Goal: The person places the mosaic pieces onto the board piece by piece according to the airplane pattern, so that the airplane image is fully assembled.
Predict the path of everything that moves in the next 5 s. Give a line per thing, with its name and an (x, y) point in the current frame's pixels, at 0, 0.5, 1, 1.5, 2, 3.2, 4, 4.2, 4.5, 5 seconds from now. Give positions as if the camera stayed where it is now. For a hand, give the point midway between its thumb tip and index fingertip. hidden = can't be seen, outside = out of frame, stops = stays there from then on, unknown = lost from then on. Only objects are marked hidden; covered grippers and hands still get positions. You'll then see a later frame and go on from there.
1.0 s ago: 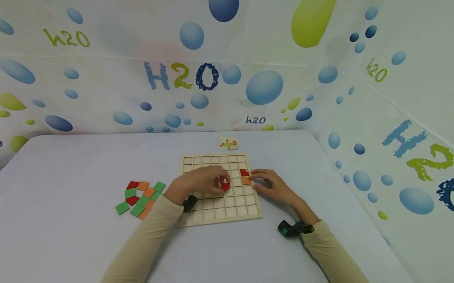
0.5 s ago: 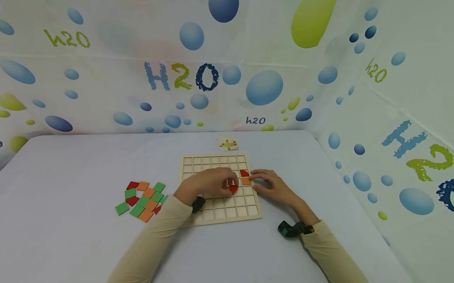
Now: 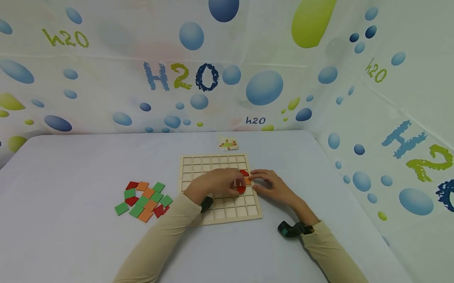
left hand: (236, 191) (240, 190) (242, 190) (240, 191) (231, 189) (207, 186) (184, 186) (177, 184) (168, 183) (152, 182)

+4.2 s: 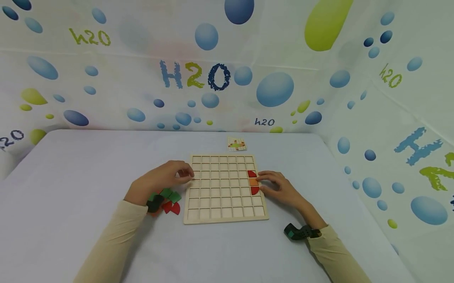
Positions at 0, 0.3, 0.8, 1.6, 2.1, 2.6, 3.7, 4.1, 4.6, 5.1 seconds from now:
orange square mosaic tile: (153, 180) (153, 180) (153, 180) (153, 180) (152, 179) (155, 174) (171, 184) (176, 184) (179, 177) (189, 174)
left hand: (186, 180) (177, 178) (162, 176) (152, 178) (148, 179) (151, 176) (167, 185) (171, 184) (176, 178) (186, 176)

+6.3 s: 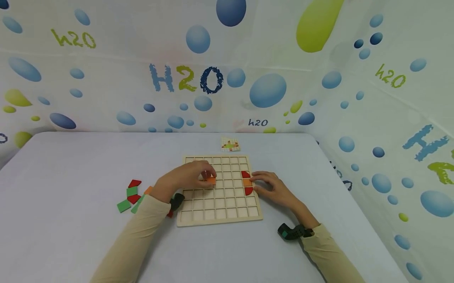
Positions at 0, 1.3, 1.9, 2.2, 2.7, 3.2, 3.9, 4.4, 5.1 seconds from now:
orange square mosaic tile: (211, 181) (233, 182) (234, 184) stops
left hand: (208, 182) (230, 183) (230, 185) (232, 184) (234, 183) (228, 182) (220, 183) (204, 181) (183, 179)

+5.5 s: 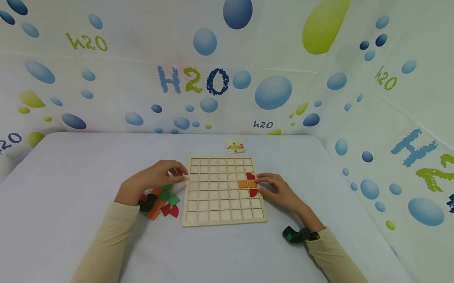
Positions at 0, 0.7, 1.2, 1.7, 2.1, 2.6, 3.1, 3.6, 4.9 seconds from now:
orange square mosaic tile: (157, 191) (157, 191) (157, 191) (158, 188) (158, 184) (160, 182) (161, 181) (162, 174) (182, 174)
left hand: (180, 178) (165, 181) (158, 182) (156, 182) (155, 183) (155, 183) (155, 183) (157, 177) (176, 177)

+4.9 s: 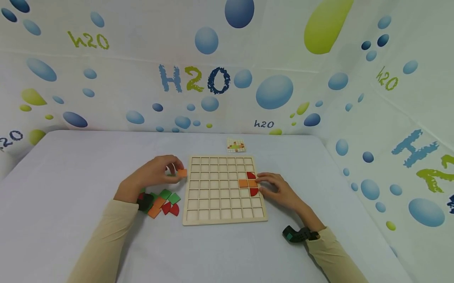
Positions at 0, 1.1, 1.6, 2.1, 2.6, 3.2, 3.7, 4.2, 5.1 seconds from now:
orange square mosaic tile: (182, 173) (199, 177) (211, 175) (223, 179) (232, 181) (241, 186) (242, 192) stops
left hand: (176, 176) (194, 178) (205, 176) (218, 179) (227, 182) (235, 186) (234, 192) (238, 193) (232, 191)

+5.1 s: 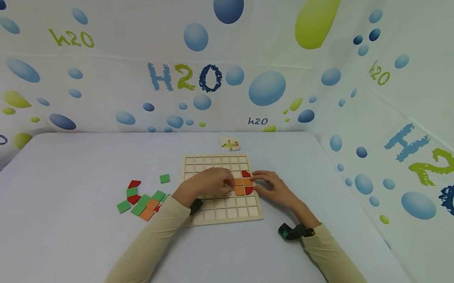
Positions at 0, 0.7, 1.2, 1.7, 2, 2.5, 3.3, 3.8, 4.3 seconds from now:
left hand: (226, 190) (208, 185) (194, 180) (180, 176) (174, 175) (166, 175) (160, 178) (163, 175) (166, 174)

